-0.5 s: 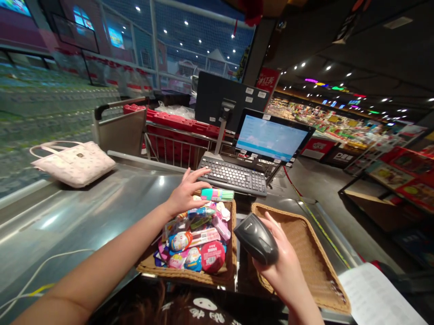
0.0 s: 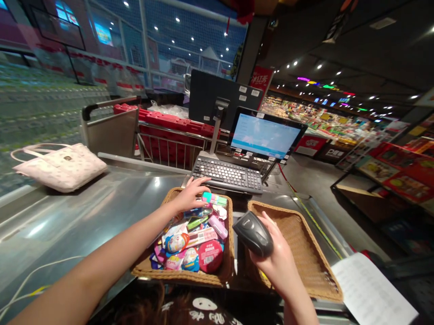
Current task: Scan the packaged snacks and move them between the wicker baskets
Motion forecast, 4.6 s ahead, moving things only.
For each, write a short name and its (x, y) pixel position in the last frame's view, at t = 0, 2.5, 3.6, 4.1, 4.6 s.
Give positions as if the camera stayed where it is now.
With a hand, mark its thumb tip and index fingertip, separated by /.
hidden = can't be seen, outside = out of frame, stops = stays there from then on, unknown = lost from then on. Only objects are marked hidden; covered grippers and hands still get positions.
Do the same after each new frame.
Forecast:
black handheld barcode scanner: (254, 234) (335, 239) (333, 238) (314, 232) (318, 235)
right hand: (255, 246)/(250, 224) (333, 249)/(334, 229) (332, 248)/(332, 228) (317, 244)/(315, 225) (316, 246)/(324, 228)

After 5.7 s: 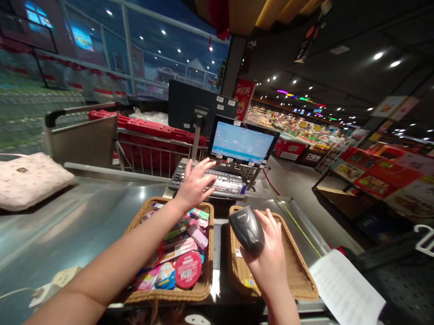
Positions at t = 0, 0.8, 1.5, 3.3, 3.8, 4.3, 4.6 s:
black handheld barcode scanner: (247, 229) (226, 230) (211, 230) (310, 249) (307, 245) (310, 246) (307, 243)
slim white snack packet with purple ends: (227, 187) (208, 192) (178, 212) (184, 206) stops
slim white snack packet with purple ends: (239, 253) (239, 253) (239, 253) (239, 253) (257, 249) (276, 246) (274, 221)
left hand: (214, 187)/(214, 183) (191, 193)/(192, 190) (168, 216)/(169, 212) unknown
right hand: (246, 241)/(246, 222) (228, 242)/(227, 220) (211, 242)/(211, 225) (307, 261)/(313, 240) (304, 256)/(309, 236) (308, 257)/(312, 240) (305, 253)/(309, 234)

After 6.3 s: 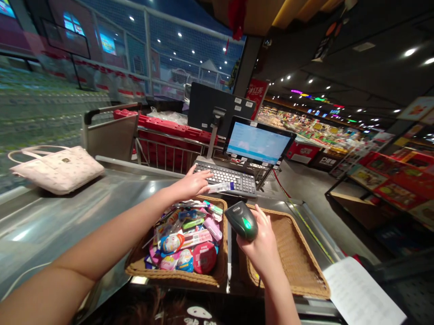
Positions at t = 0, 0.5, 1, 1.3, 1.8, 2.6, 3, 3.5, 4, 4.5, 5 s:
black handheld barcode scanner: (241, 220) (242, 224) (237, 227) (235, 226) (263, 231) (322, 246) (321, 243) (325, 245) (311, 238) (285, 226) (268, 222)
slim white snack packet with purple ends: (220, 187) (217, 193) (202, 217) (198, 229) (201, 225) (201, 225) (201, 225) (201, 225) (201, 225) hidden hidden
yellow-orange lollipop: (281, 270) (281, 270) (281, 270) (281, 270) (281, 270) (281, 270) (281, 272) (286, 251) (281, 216) (262, 197) (246, 187)
left hand: (209, 189)/(205, 191) (207, 195)/(203, 198) (197, 217)/(194, 218) (192, 228)/(185, 228) (212, 221)/(212, 214) unknown
right hand: (245, 234)/(241, 216) (245, 237)/(242, 218) (239, 239)/(236, 221) (238, 239)/(235, 221) (263, 244)/(264, 226) (319, 255)/(324, 241) (318, 253)/(322, 239) (322, 253)/(324, 241) (311, 249)/(314, 231) (288, 238)/(288, 218) (272, 234)/(269, 214)

